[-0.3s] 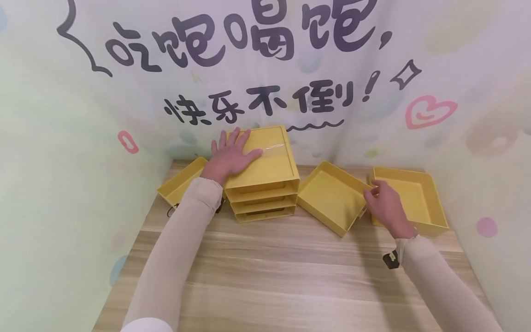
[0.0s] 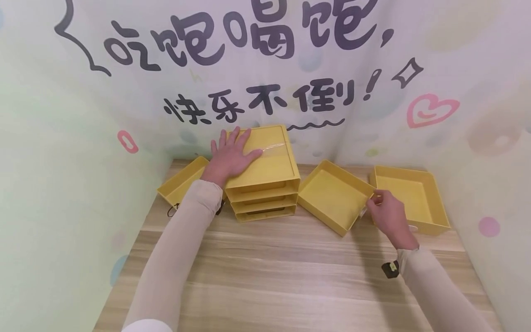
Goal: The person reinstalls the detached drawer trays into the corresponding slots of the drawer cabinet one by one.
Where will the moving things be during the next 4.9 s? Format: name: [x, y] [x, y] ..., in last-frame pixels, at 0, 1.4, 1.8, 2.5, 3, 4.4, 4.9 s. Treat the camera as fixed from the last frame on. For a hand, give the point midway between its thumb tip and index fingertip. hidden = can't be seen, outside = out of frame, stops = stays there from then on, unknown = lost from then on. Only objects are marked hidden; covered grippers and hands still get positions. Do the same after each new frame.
yellow drawer tray with white handle: [336, 197] [337, 197] [335, 197] [336, 194] [339, 194] [348, 196] [350, 199]
right hand: [371, 195] [360, 207] [353, 216] [359, 210] [367, 208] [381, 207] [385, 212]

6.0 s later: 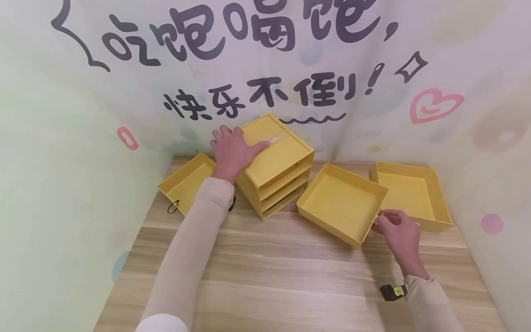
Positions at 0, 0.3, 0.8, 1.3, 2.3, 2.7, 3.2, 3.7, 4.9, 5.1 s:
yellow drawer tray with white handle: [343, 204] [342, 205] [341, 206] [337, 206] [331, 211] [326, 211] [322, 213] [319, 211] [314, 208] [313, 208]
right hand: [378, 215] [378, 215] [377, 216] [374, 217] [364, 222] [360, 224] [356, 224] [353, 222] [340, 215] [340, 214]

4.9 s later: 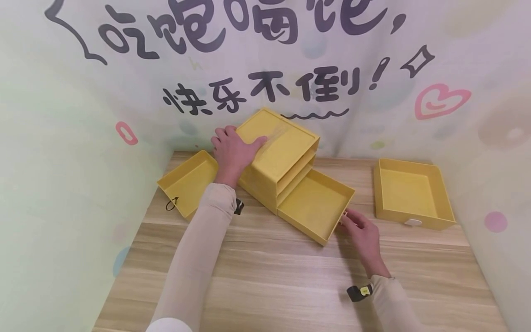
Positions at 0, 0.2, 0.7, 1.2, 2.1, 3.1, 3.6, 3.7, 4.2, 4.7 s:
yellow drawer tray with white handle: [315, 205] [315, 205] [313, 203] [311, 203] [309, 203] [307, 200] stops
right hand: [342, 212] [341, 211] [337, 212] [333, 213] [330, 212] [323, 209] [320, 207] [320, 206] [318, 206] [316, 204]

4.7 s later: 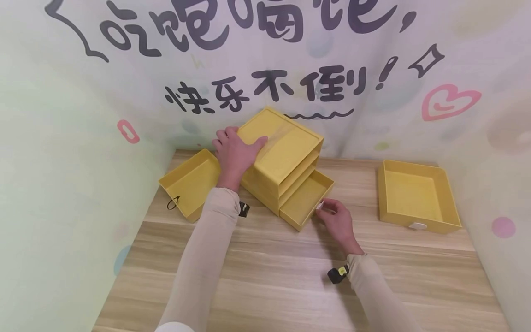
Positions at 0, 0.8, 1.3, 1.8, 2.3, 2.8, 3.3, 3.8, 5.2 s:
yellow drawer tray with white handle: [306, 199] [304, 198] [303, 197] [301, 196] [300, 196] [299, 195] stops
right hand: [319, 206] [314, 203] [311, 201] [308, 199] [305, 197] [303, 196] [302, 195] stops

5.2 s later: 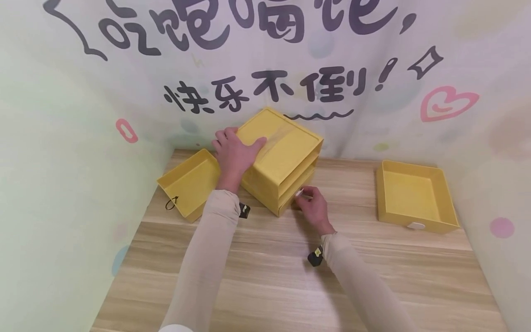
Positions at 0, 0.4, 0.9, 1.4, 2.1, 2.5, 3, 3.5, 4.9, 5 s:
right hand: [299, 193] [298, 193] [308, 190] [333, 186] [372, 193] [392, 202] [410, 213] [415, 221] stops

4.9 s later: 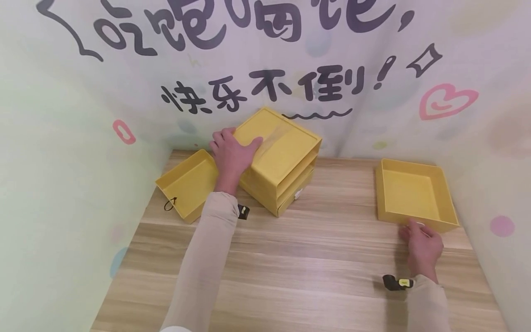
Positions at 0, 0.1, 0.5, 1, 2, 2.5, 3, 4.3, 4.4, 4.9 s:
yellow drawer tray with white handle: [416, 195] [416, 194] [415, 195] [413, 195] [413, 187] [404, 185] [397, 182] [372, 180] [370, 181] [360, 184]
right hand: [413, 222] [413, 222] [413, 224] [415, 227] [419, 221] [412, 219] [408, 216] [390, 211] [388, 211] [381, 212]

